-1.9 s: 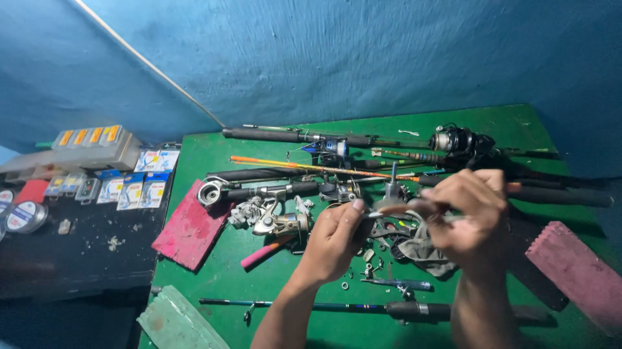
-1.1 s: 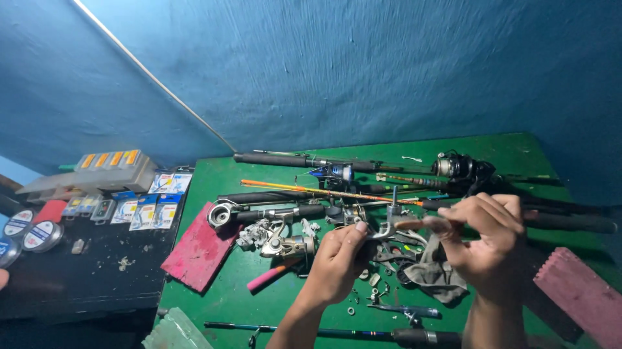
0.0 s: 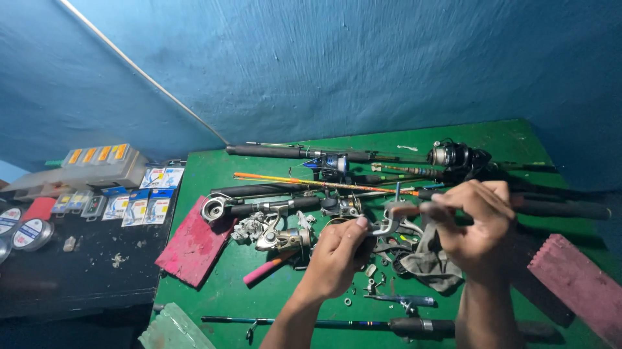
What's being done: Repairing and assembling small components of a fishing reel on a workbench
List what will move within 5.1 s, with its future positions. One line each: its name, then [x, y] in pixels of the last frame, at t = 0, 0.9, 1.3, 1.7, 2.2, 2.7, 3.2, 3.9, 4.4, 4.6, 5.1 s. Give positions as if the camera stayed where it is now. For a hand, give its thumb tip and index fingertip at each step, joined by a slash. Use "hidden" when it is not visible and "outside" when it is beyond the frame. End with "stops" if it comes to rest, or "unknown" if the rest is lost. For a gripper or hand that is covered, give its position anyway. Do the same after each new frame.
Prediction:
silver reel crank handle with dark knob: [383, 232] [381, 230] [376, 229] [397, 226] [384, 229] [366, 212] [363, 217] stops
orange toothbrush: [455, 205] [455, 213] [449, 212] [459, 207] [452, 213] [430, 209] [427, 214] [420, 232] [422, 232] [419, 238] [420, 240]
left hand: [365, 219]/[358, 254] [361, 219]/[354, 253] [357, 218]/[352, 252] [390, 238]/[381, 251] [377, 215]/[396, 225] [356, 206]/[376, 220] [354, 210]/[369, 230] [354, 210]/[377, 219] [353, 208]/[375, 217] [354, 209]/[376, 221] [354, 210]/[374, 223]
right hand: [425, 202]/[436, 210] [425, 209]/[429, 216] [414, 217]/[425, 216] [422, 202]/[435, 210] [417, 203]/[409, 195] [414, 204]/[396, 197] [411, 208]/[397, 195] [401, 228]/[387, 221] [404, 227]/[389, 217] [395, 234]/[385, 221] [394, 236]/[384, 223]

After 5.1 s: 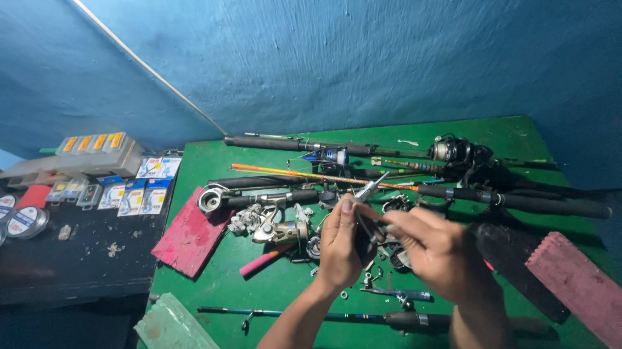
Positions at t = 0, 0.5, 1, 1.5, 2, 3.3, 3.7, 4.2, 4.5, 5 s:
silver reel crank handle with dark knob: [359, 208] [361, 208] [362, 208] [358, 209] [368, 222] [368, 226] [365, 227] [359, 213] [363, 216] [365, 218]
orange toothbrush: [418, 235] [422, 231] [450, 205] [440, 218] [418, 220] [421, 218] [437, 211] [403, 242] [410, 234] [452, 196]
left hand: [351, 204]/[372, 218] [352, 201]/[376, 211] [348, 198]/[371, 215] [350, 208]/[363, 229] [358, 203]/[374, 245] [367, 205]/[371, 247] [360, 199]/[372, 251] [353, 191]/[366, 227] [356, 197]/[373, 226] [360, 200]/[367, 235]
right hand: [391, 230]/[381, 217] [398, 223]/[386, 215] [431, 195]/[413, 195] [414, 213]/[407, 212] [392, 233]/[404, 233] [390, 225]/[404, 232] [403, 217]/[410, 222] [366, 249]/[372, 248] [378, 243]/[385, 241] [418, 192]/[420, 194]

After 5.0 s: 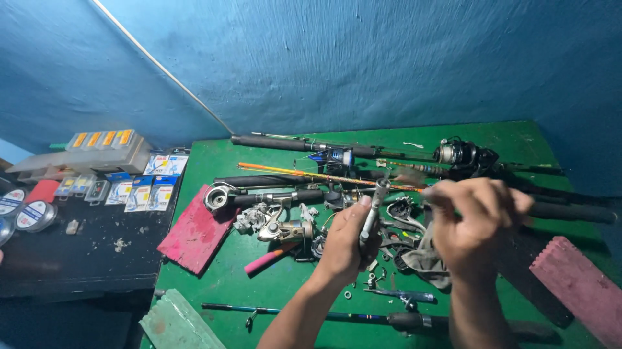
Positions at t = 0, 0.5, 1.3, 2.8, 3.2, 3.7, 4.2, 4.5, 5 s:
silver reel crank handle with dark knob: [371, 217] [377, 221] [408, 245] [366, 224] [361, 226] [363, 237] [353, 227] [338, 230] [339, 232]
orange toothbrush: [459, 196] [481, 197] [452, 195] [418, 219] [423, 224] [417, 227] [408, 224] [404, 222] [399, 232]
left hand: [367, 199]/[373, 234] [371, 205]/[373, 237] [378, 217]/[411, 236] [352, 196]/[362, 195] [346, 190]/[355, 191] [349, 192]/[363, 200] [339, 186]/[351, 194] [323, 185]/[334, 193] [325, 184]/[339, 193]
right hand: [425, 191]/[427, 194] [469, 183]/[459, 193] [431, 199]/[413, 198] [373, 226]/[383, 226] [383, 231]/[391, 229] [384, 229]/[387, 232] [375, 228]/[380, 225] [372, 227]/[377, 226] [371, 241]/[375, 243]

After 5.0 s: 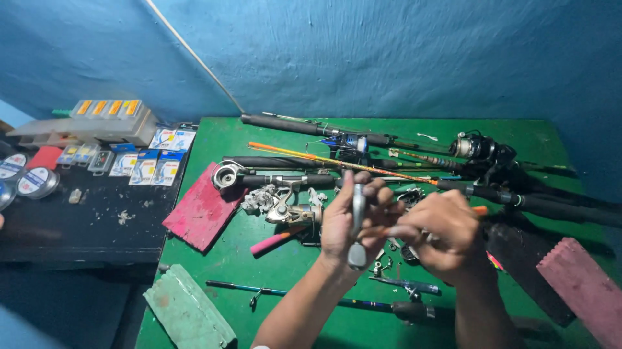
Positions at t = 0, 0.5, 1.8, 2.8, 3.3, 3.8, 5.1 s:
silver reel crank handle with dark knob: [358, 219] [360, 222] [358, 217] [411, 208] [398, 207] [405, 213] [396, 205]
orange toothbrush: [424, 223] [429, 220] [426, 251] [461, 206] [478, 198] [494, 202] [475, 201]
left hand: [346, 169]/[360, 179] [344, 175]/[358, 183] [342, 171]/[354, 181] [420, 217]/[426, 203] [408, 209]/[417, 193] [401, 210]/[414, 208] [388, 201]/[407, 198]
right hand: [394, 230]/[396, 233] [396, 226]/[397, 221] [392, 250]/[391, 259] [428, 207]/[451, 222] [442, 204]/[434, 196] [459, 213]/[445, 205] [453, 214]/[440, 211]

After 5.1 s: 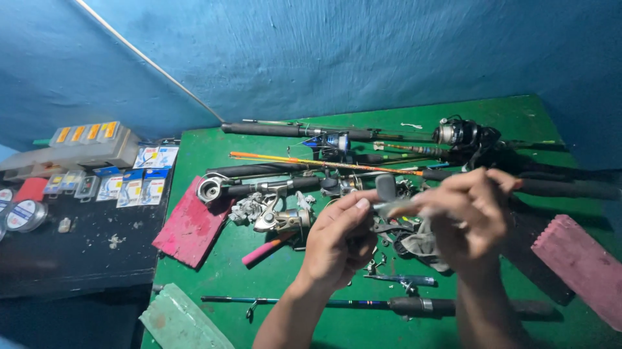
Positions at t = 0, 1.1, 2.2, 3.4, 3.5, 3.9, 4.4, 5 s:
silver reel crank handle with dark knob: [373, 207] [389, 215] [388, 208] [394, 210] [395, 212] [401, 220] [391, 216] [392, 219]
orange toothbrush: [451, 198] [486, 194] [477, 198] [519, 192] [538, 181] [513, 200] [477, 208] [509, 194]
left hand: [365, 205]/[385, 199] [384, 216]/[402, 199] [383, 208]/[403, 194] [382, 212]/[404, 203] [380, 214]/[400, 206] [388, 220]/[410, 216] [383, 211]/[401, 198] [385, 219]/[398, 215]
right hand: [429, 214]/[418, 210] [437, 192]/[436, 197] [419, 200]/[432, 205] [467, 171]/[468, 183] [502, 161]/[501, 172] [480, 188]/[478, 203] [413, 207]/[440, 222] [457, 180]/[460, 193]

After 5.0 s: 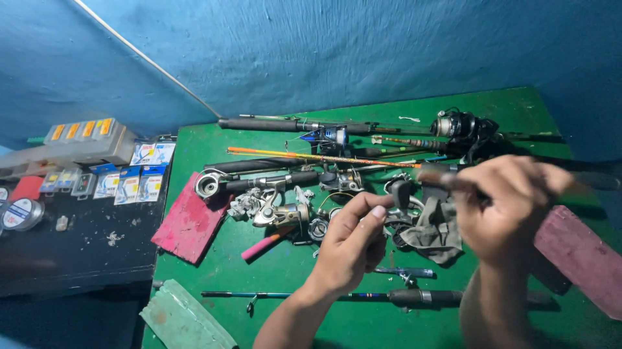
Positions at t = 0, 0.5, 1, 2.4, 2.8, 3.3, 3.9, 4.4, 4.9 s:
silver reel crank handle with dark knob: [387, 211] [385, 219] [392, 217] [379, 216] [394, 225] [379, 218] [372, 223] [388, 205] [382, 222]
orange toothbrush: [502, 184] [452, 207] [458, 195] [514, 191] [499, 206] [512, 177] [484, 174] [456, 189] [451, 188]
left hand: [380, 211]/[393, 207] [393, 216]/[400, 215] [396, 205]/[402, 215] [390, 207]/[377, 221] [411, 219]/[399, 231] [392, 224]/[387, 223] [387, 229]/[366, 244] [408, 214]/[402, 193] [376, 224]/[388, 216]
right hand: [450, 171]/[453, 184] [414, 225]/[408, 182] [427, 217]/[416, 169] [479, 167]/[480, 206] [483, 197]/[485, 231] [483, 152]/[480, 187] [455, 157]/[461, 186] [448, 194]/[447, 174] [431, 216]/[427, 209]

